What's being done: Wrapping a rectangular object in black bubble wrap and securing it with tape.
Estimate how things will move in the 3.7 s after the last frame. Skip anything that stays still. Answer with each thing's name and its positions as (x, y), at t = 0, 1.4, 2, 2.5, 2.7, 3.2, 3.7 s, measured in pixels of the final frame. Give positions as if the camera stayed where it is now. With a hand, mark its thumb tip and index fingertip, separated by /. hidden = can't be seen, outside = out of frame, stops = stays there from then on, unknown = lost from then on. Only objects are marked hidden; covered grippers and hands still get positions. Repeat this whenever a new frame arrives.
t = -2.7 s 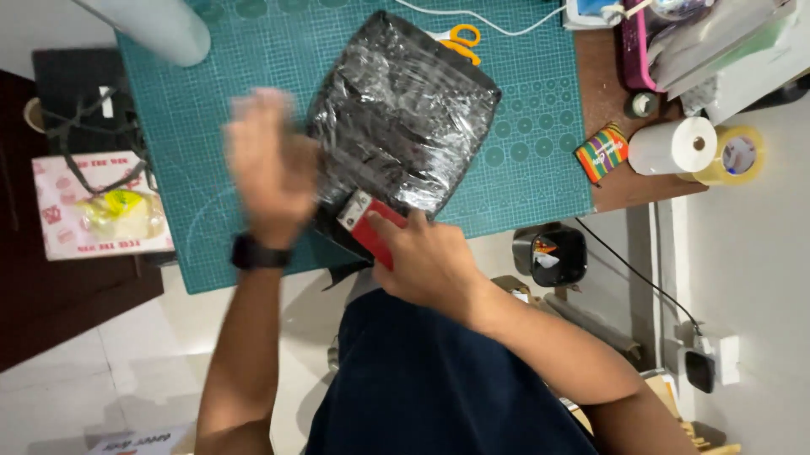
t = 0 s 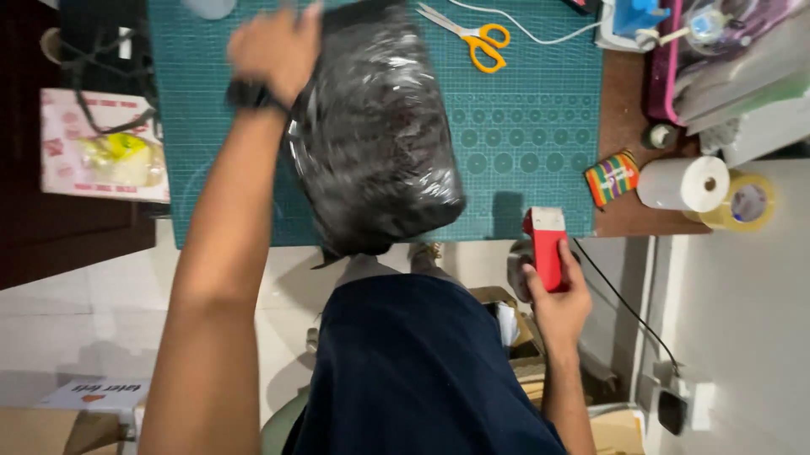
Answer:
black bubble-wrapped package: hidden (364, 160) (378, 151) (372, 156) (376, 158) (402, 193) (408, 222)
red tape dispenser: (542, 250) (381, 197) (498, 251) (503, 191) (515, 163) (503, 148) (503, 148)
right hand: (525, 267)/(563, 242) (391, 233)/(381, 180) (507, 283)/(496, 243) (497, 219)/(505, 187) (506, 191)/(511, 173) (512, 184)/(497, 193) (522, 208)/(489, 205)

